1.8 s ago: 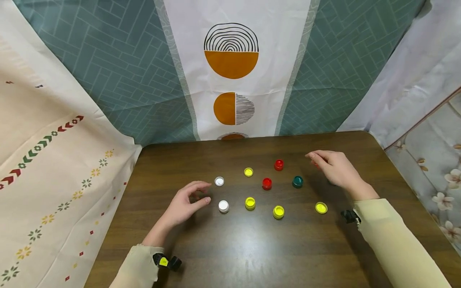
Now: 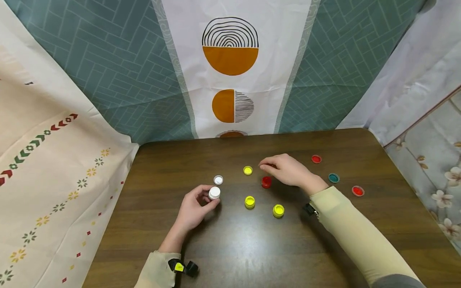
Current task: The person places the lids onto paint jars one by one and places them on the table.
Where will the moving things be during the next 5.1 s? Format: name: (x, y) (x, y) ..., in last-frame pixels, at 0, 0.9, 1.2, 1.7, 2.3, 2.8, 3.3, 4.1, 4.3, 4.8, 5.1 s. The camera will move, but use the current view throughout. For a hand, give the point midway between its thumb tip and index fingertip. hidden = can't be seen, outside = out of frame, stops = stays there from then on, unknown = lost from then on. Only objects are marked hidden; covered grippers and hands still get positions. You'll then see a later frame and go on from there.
white paint jar: (214, 194) (202, 187) (202, 186) (205, 186) (219, 180) (223, 182) (227, 185) (228, 187) stops
white jar lid: (218, 180) (218, 180) (218, 181) (226, 168) (237, 164) (237, 172) (235, 179) (236, 184) stops
left hand: (215, 197) (201, 190) (200, 190) (203, 188) (217, 182) (221, 184) (224, 188) (226, 189) stops
right hand: (259, 169) (212, 181) (211, 184) (219, 170) (230, 166) (234, 176) (234, 183) (233, 187) stops

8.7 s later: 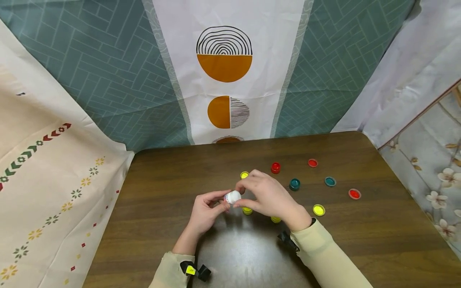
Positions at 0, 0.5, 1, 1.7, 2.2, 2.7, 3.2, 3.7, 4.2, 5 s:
white paint jar: (230, 198) (229, 197) (230, 200) (228, 199) (227, 198) (230, 199) (226, 199) (198, 180) (185, 171) (185, 170)
white jar lid: (236, 196) (234, 195) (235, 199) (234, 197) (233, 196) (234, 197) (227, 196) (198, 177) (185, 168) (185, 168)
left hand: (229, 200) (227, 199) (228, 202) (228, 202) (228, 203) (230, 200) (227, 199) (198, 179) (184, 171) (183, 171)
right hand: (234, 201) (236, 197) (234, 202) (231, 200) (231, 198) (232, 201) (238, 195) (248, 191) (251, 192) (252, 192)

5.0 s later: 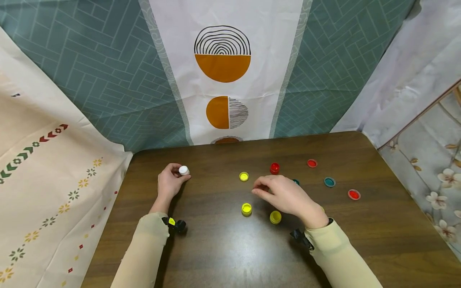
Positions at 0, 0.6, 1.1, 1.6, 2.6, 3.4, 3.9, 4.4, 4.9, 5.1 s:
yellow paint jar: (246, 210) (246, 210) (246, 210) (246, 210) (237, 201) (225, 194) (224, 192) (223, 190) (228, 193) (227, 193)
yellow jar lid: (243, 176) (243, 176) (243, 176) (243, 176) (243, 176) (242, 176) (243, 170) (249, 179) (247, 184) (245, 188)
left hand: (182, 172) (182, 169) (189, 176) (238, 207) (238, 201) (225, 196) (223, 194) (222, 191) (226, 194) (227, 194)
right hand: (251, 193) (253, 193) (257, 186) (259, 188) (253, 182) (238, 178) (238, 171) (243, 181) (241, 185) (240, 189)

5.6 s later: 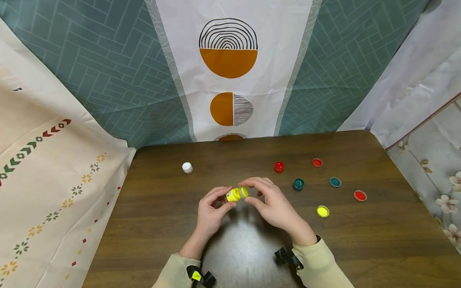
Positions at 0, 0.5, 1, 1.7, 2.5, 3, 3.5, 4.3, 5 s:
right hand: (240, 194) (239, 195) (240, 197) (240, 199) (240, 196) (243, 199) (243, 201) (243, 203) (239, 202)

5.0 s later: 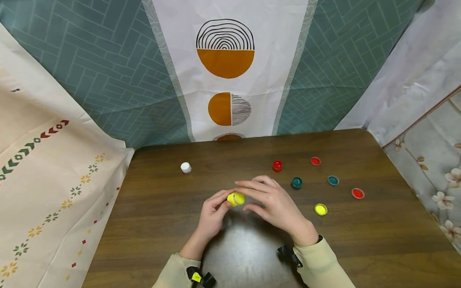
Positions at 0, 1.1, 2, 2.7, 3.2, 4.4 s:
yellow paint jar: (233, 199) (235, 201) (233, 199) (208, 184) (197, 170) (195, 167)
yellow jar lid: (239, 198) (241, 198) (239, 197) (208, 182) (197, 168) (195, 165)
left hand: (232, 196) (236, 203) (235, 200) (208, 183) (197, 170) (194, 165)
right hand: (237, 201) (239, 200) (239, 193) (263, 184) (265, 185) (265, 187)

